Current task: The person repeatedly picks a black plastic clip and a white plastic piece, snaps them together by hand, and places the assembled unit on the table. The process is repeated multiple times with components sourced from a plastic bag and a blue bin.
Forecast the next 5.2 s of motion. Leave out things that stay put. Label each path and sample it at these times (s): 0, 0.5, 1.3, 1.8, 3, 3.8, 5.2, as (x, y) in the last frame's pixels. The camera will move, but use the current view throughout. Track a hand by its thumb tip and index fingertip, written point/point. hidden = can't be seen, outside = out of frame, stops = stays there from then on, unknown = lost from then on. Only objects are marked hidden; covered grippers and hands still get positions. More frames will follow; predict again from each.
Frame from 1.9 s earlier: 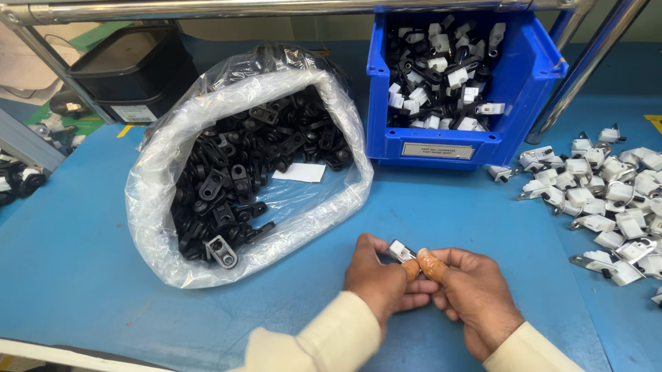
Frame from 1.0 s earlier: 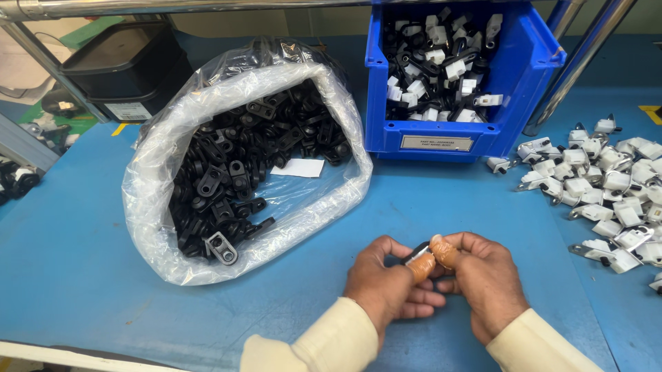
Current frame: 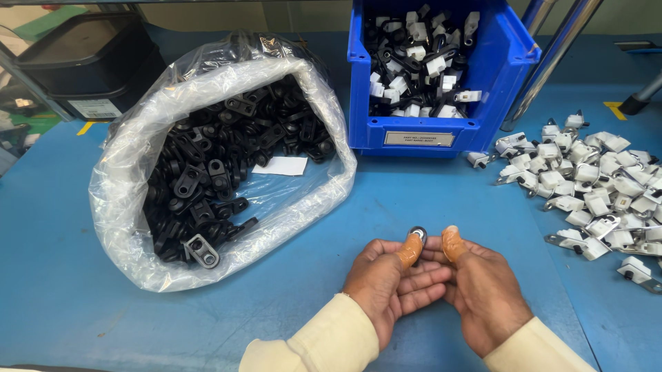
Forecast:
black and white clip assembly: (417, 239) (419, 250) (449, 170) (435, 69) stops
black plastic clip: hidden hidden hidden (222, 208) (357, 273) (354, 274) (368, 270)
white plastic piece with metal tab: hidden hidden hidden hidden (594, 263) (554, 271) (442, 260)
left hand: (414, 240)/(413, 250) (424, 275)/(406, 244) (353, 287)/(356, 276) (221, 209)/(217, 190) (351, 264)/(344, 237) (356, 268)/(345, 262) (362, 259)/(352, 264)
right hand: (451, 229)/(427, 247) (438, 246)/(429, 244) (418, 184)/(423, 162) (420, 270)/(421, 264) (586, 268)/(611, 255) (575, 272)/(578, 265) (433, 268)/(445, 246)

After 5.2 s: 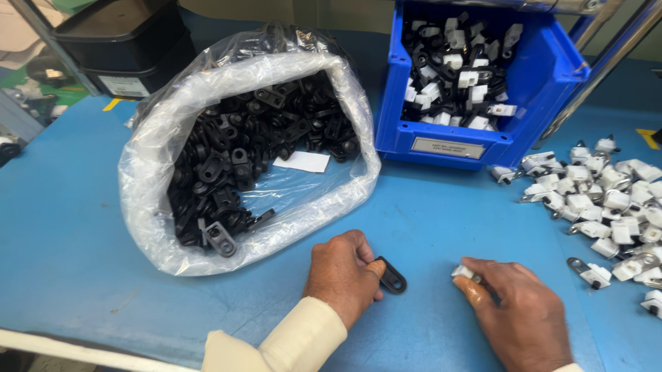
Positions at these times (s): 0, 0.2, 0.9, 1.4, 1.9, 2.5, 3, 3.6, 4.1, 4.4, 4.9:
black plastic clip: (390, 276) (419, 274) (437, 270) hidden hidden hidden (433, 260) (438, 257) (446, 276) stops
white plastic piece with metal tab: (464, 274) (472, 270) (452, 271) (449, 269) (444, 276) (442, 262) (441, 254) (445, 250) (446, 255) (445, 255) (444, 263)
left hand: (385, 264)/(374, 268) (409, 263)/(398, 267) (437, 281)/(426, 291) (429, 276)/(427, 295) (426, 270)/(424, 294) (435, 275)/(422, 274) (430, 281)/(429, 281) (441, 266)/(434, 276) (436, 260)/(436, 274) (436, 281)/(431, 279) (438, 277)/(438, 275)
right hand: (455, 280)/(469, 260) (465, 276)/(477, 256) (448, 278)/(457, 256) (446, 272)/(452, 253) (438, 281)/(443, 259) (442, 268)/(439, 245) (448, 264)/(436, 246) (449, 254)/(439, 245) (443, 259)/(440, 245) (443, 258)/(441, 246) (440, 248)/(443, 256)

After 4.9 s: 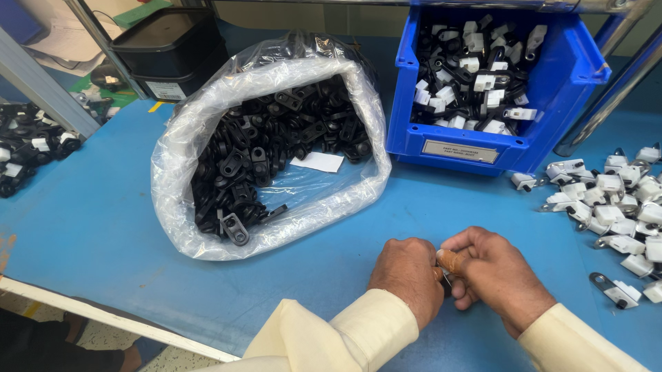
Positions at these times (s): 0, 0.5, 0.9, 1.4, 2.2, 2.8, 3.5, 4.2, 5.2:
black plastic clip: (444, 282) (437, 274) (438, 279) (415, 279) (416, 282) (429, 277) (439, 264) (449, 262) (481, 295)
white plastic piece with metal tab: (443, 265) (443, 263) (438, 261) (416, 270) (413, 276) (428, 270) (437, 259) (443, 257) (481, 296)
left hand: (433, 277)/(434, 275) (444, 269)/(430, 277) (444, 275)/(437, 285) (420, 288)/(403, 259) (420, 292)/(412, 268) (433, 286)/(423, 259) (445, 272)/(428, 250) (460, 267)/(439, 255) (480, 284)/(483, 285)
right hand: (440, 250)/(444, 258) (446, 250)/(446, 262) (439, 256)/(446, 265) (440, 253)/(432, 283) (437, 282)/(429, 274) (454, 283)/(442, 280) (462, 284)/(448, 281) (477, 263)/(464, 283) (492, 276)/(480, 284)

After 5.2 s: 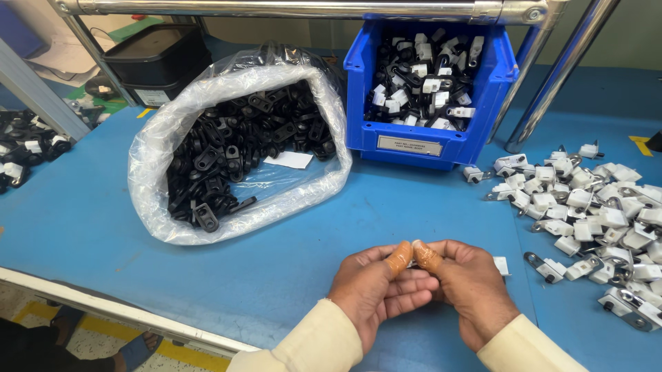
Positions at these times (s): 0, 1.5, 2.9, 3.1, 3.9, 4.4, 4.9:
black plastic clip: (411, 262) (377, 238) (341, 249) (325, 219) hidden hidden hidden
white plastic piece with metal tab: (411, 263) (371, 242) (343, 244) (328, 220) hidden hidden hidden
black plastic clip: hidden hidden hidden hidden hidden (226, 172) (282, 177)
white plastic piece with metal tab: (500, 266) (500, 266) (500, 266) (500, 266) (488, 259) (421, 254) (400, 248)
left hand: (404, 249)/(412, 254) (360, 221)/(379, 244) (330, 232)/(345, 240) (303, 214)/(317, 225) (189, 175)/(195, 163) (227, 183)/(227, 166) (274, 182)/(282, 172)
right hand: (421, 246)/(414, 256) (396, 236)/(391, 238) (351, 238)/(352, 239) (337, 208)/(338, 205) (470, 261)/(481, 239) (406, 246)/(424, 231) (381, 241)/(393, 228)

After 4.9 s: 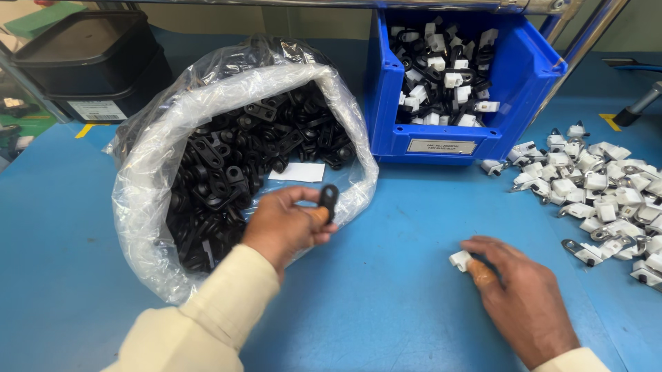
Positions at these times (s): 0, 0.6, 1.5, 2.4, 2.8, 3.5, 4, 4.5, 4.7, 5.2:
black plastic clip: (328, 204) (396, 272) (443, 283) (417, 274) (421, 265) (434, 282) (434, 283) (429, 273) (431, 274) (435, 283)
white plastic piece with metal tab: (461, 260) (465, 257) (451, 266) (432, 276) (431, 268) (430, 259) (431, 261) stops
left hand: (325, 212)/(323, 196) (391, 270)/(391, 260) (439, 278)/(415, 271) (417, 266)/(415, 277) (421, 273)/(406, 269) (436, 273)/(417, 285) (428, 282)/(417, 279) (441, 275)/(423, 290) (441, 271)/(417, 286) (433, 273)/(424, 287)
right hand: (462, 263)/(467, 245) (462, 264)/(469, 245) (451, 275)/(451, 257) (435, 284)/(434, 265) (428, 277)/(430, 249) (435, 263)/(425, 253) (434, 266)/(427, 251) (436, 266)/(425, 250) (435, 263)/(425, 256) (431, 260)/(431, 259)

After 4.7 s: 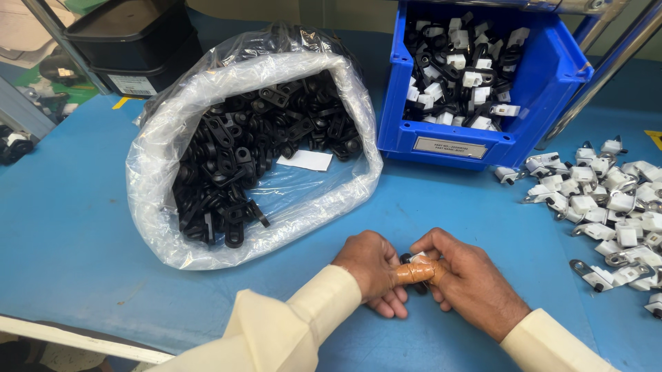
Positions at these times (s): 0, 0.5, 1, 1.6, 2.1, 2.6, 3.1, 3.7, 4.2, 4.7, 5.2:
black plastic clip: (413, 272) (414, 281) (405, 265) (405, 265) (399, 275) (403, 279) (409, 275) (408, 277) (413, 271) (423, 271) (431, 278)
white plastic piece with metal tab: (418, 258) (419, 262) (414, 264) (418, 258) (398, 269) (403, 275) (410, 270) (408, 271) (411, 265) (421, 266) (434, 279)
left hand: (422, 270)/(397, 282) (414, 271)/(404, 284) (417, 281)/(398, 263) (423, 287)/(411, 258) (403, 285)/(392, 256) (407, 291)/(399, 269) (415, 288)/(413, 259) (411, 293)/(406, 260) (417, 280)/(407, 257) (432, 277)/(417, 258) (435, 284)/(431, 268)
right hand: (419, 262)/(411, 253) (412, 257)/(413, 257) (413, 253)/(415, 264) (405, 255)/(417, 259) (415, 261)/(413, 279) (425, 266)/(414, 274) (429, 278)/(420, 286) (435, 281)/(427, 296) (434, 279)/(426, 284) (449, 278)/(439, 279) (452, 278)/(446, 282)

